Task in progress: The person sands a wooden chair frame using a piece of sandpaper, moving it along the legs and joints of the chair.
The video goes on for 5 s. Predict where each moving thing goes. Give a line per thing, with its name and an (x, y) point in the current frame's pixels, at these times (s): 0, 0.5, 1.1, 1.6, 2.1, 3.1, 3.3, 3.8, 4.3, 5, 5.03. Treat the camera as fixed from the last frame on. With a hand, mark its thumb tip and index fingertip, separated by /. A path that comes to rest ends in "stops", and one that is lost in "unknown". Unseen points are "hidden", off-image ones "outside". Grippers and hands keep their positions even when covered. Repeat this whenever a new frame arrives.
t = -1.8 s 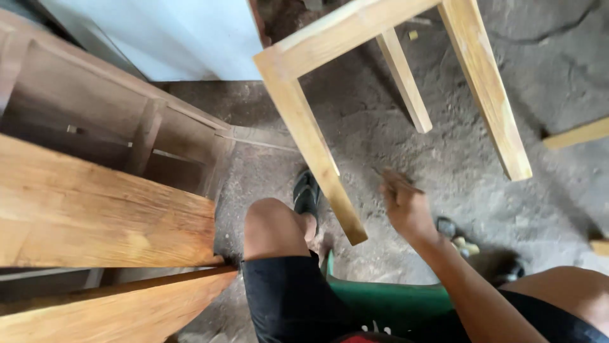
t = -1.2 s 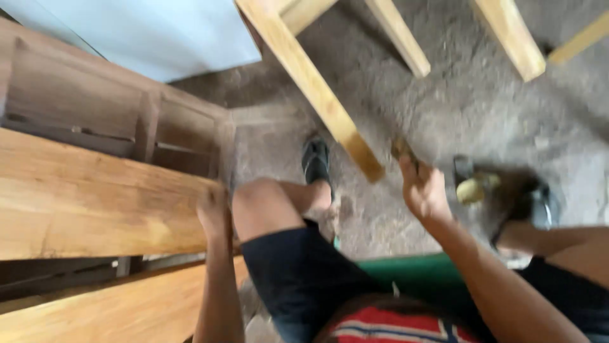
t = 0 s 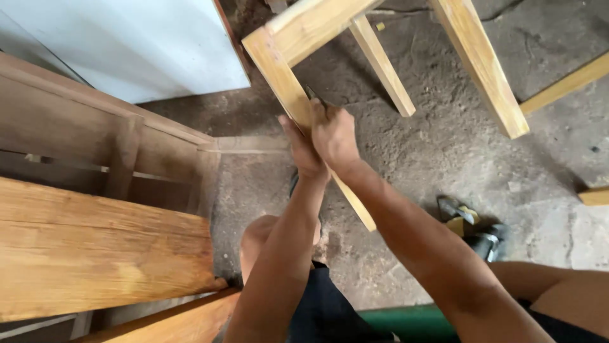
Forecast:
folded piece of sandpaper: (315, 97) (313, 79) (348, 156) (340, 173) (343, 163) (305, 148) (297, 105) (297, 117) (263, 51) (265, 39) (263, 35)
left hand: (281, 123)/(305, 107) (289, 117)/(316, 100) (279, 115)/(311, 103) (245, 119)/(300, 95) (214, 97)/(279, 77) (311, 157)/(310, 140) (314, 122)/(307, 96) (309, 108)/(301, 83) (288, 71)/(280, 42) (294, 60)/(280, 35) (295, 62)/(281, 36)
right hand: (321, 111)/(321, 122) (318, 105)/(312, 86) (328, 171)/(327, 152) (326, 182)/(318, 163) (349, 175)/(331, 157) (355, 161)/(367, 146) (333, 191)/(353, 158) (340, 188)/(353, 164) stops

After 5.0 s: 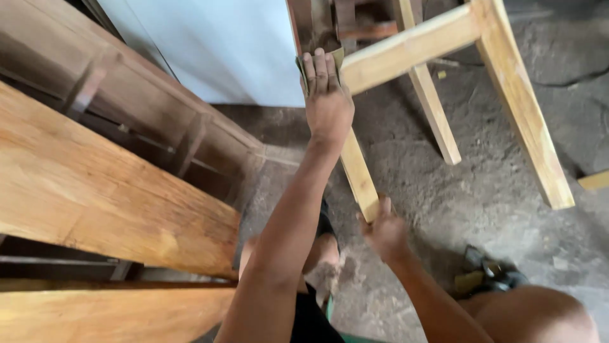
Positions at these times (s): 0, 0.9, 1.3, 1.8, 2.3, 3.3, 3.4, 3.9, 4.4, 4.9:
folded piece of sandpaper: (320, 69) (364, 167) (342, 134) (319, 73) (338, 109) (332, 77) (335, 114) (332, 71) (361, 136) (394, 255)
left hand: (343, 94)/(335, 71) (366, 172)/(369, 155) (354, 138)/(348, 115) (338, 99)/(328, 75) (348, 117)/(345, 95) (346, 99)/(339, 74) (348, 121)/(342, 97) (348, 97)/(340, 71) (365, 147)/(367, 128) (392, 275)/(388, 275)
right hand: (359, 216)/(377, 198) (365, 217)/(382, 195) (364, 213)/(382, 192) (361, 215)/(381, 195) (361, 207)/(380, 190) (363, 212)/(384, 198) (363, 210)/(383, 196) (366, 218)/(385, 203) (370, 211)/(387, 194) (429, 256)/(437, 211)

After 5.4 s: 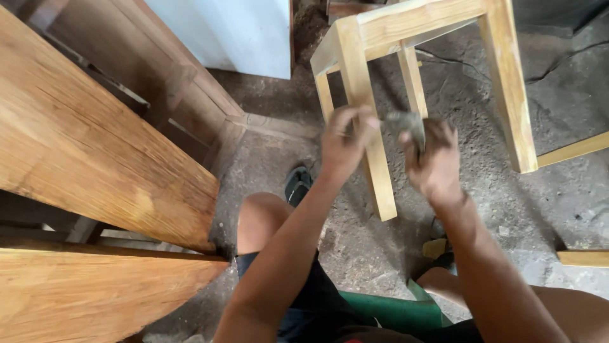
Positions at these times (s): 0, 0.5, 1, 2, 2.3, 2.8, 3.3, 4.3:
folded piece of sandpaper: (405, 128) (392, 232) (401, 207) (407, 86) (404, 178) (396, 183) (403, 196) hidden
left hand: (376, 127)/(373, 124) (352, 111)/(363, 114) (364, 105)/(370, 115) (377, 120)/(370, 125) (369, 119)/(368, 123) (363, 130)/(383, 128) (367, 126)/(383, 129) (333, 80)/(324, 80)
right hand: (406, 132)/(404, 125) (399, 244)/(386, 229) (401, 218)/(395, 202) (403, 121)/(410, 101) (397, 171)/(398, 157) (382, 182)/(383, 166) (399, 206)/(396, 193) (341, 109)/(340, 97)

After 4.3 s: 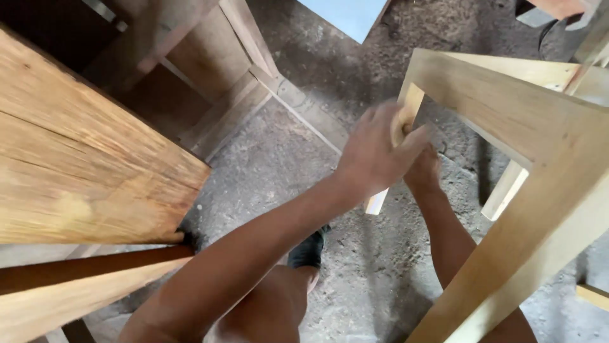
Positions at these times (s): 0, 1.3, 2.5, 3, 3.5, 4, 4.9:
left hand: (433, 144)/(414, 123) (476, 127)/(503, 108) (496, 146)/(511, 97) (488, 144)/(504, 104) (496, 142)/(505, 99) (505, 149)/(515, 103) (472, 104)/(512, 98)
right hand: (398, 140)/(407, 125) (401, 146)/(411, 133) (386, 155)/(396, 139) (389, 148)/(398, 131) (378, 156)/(386, 139) (374, 158)/(380, 141) (392, 144)/(398, 129)

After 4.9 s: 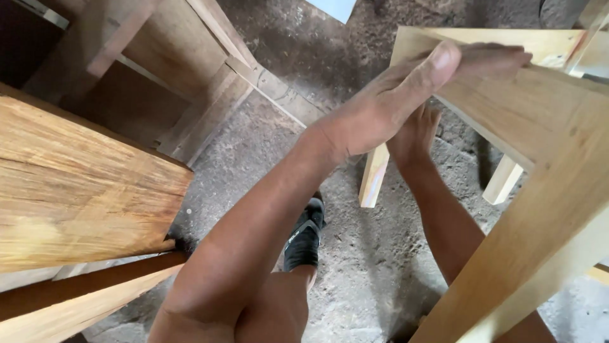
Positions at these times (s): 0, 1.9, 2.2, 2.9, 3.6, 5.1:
folded piece of sandpaper: hidden (548, 284) (541, 274) outside (320, 267) (456, 84)
left hand: (442, 81)/(505, 62) (455, 105)/(438, 71) (407, 280)/(404, 217) outside (336, 291)/(337, 256) (464, 167)/(494, 120)
right hand: (386, 122)/(391, 103) (541, 269)/(542, 277) (570, 315)/(564, 306) outside (433, 310)/(422, 294) (398, 269)/(376, 271)

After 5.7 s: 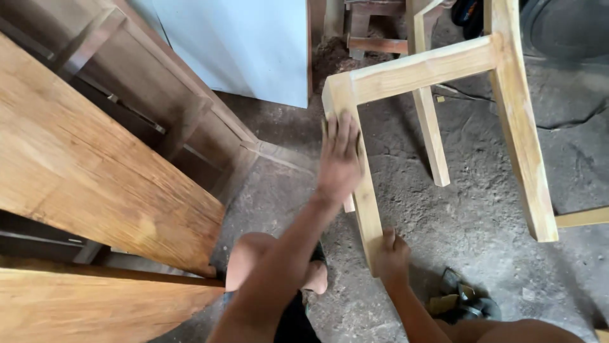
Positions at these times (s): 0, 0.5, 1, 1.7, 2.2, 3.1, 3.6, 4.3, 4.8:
folded piece of sandpaper: (339, 129) (341, 72) (348, 139) (348, 163) (338, 264) (365, 179) (436, 227) (365, 107) (395, 95)
left hand: (359, 136)/(355, 115) (364, 106)/(360, 81) (366, 149)/(364, 125) (364, 183)/(346, 159) (350, 263)/(347, 260) (336, 131)/(352, 139) (357, 136)/(365, 140) (329, 135)/(368, 141) (346, 139)/(381, 132)
right hand: (388, 227)/(382, 244) (393, 228)/(385, 240) (393, 234)/(384, 241) (394, 223)/(379, 229) (396, 210)/(392, 205) (363, 177)/(358, 162) (423, 232)/(418, 214) (364, 139)/(366, 117) (393, 124)/(391, 141)

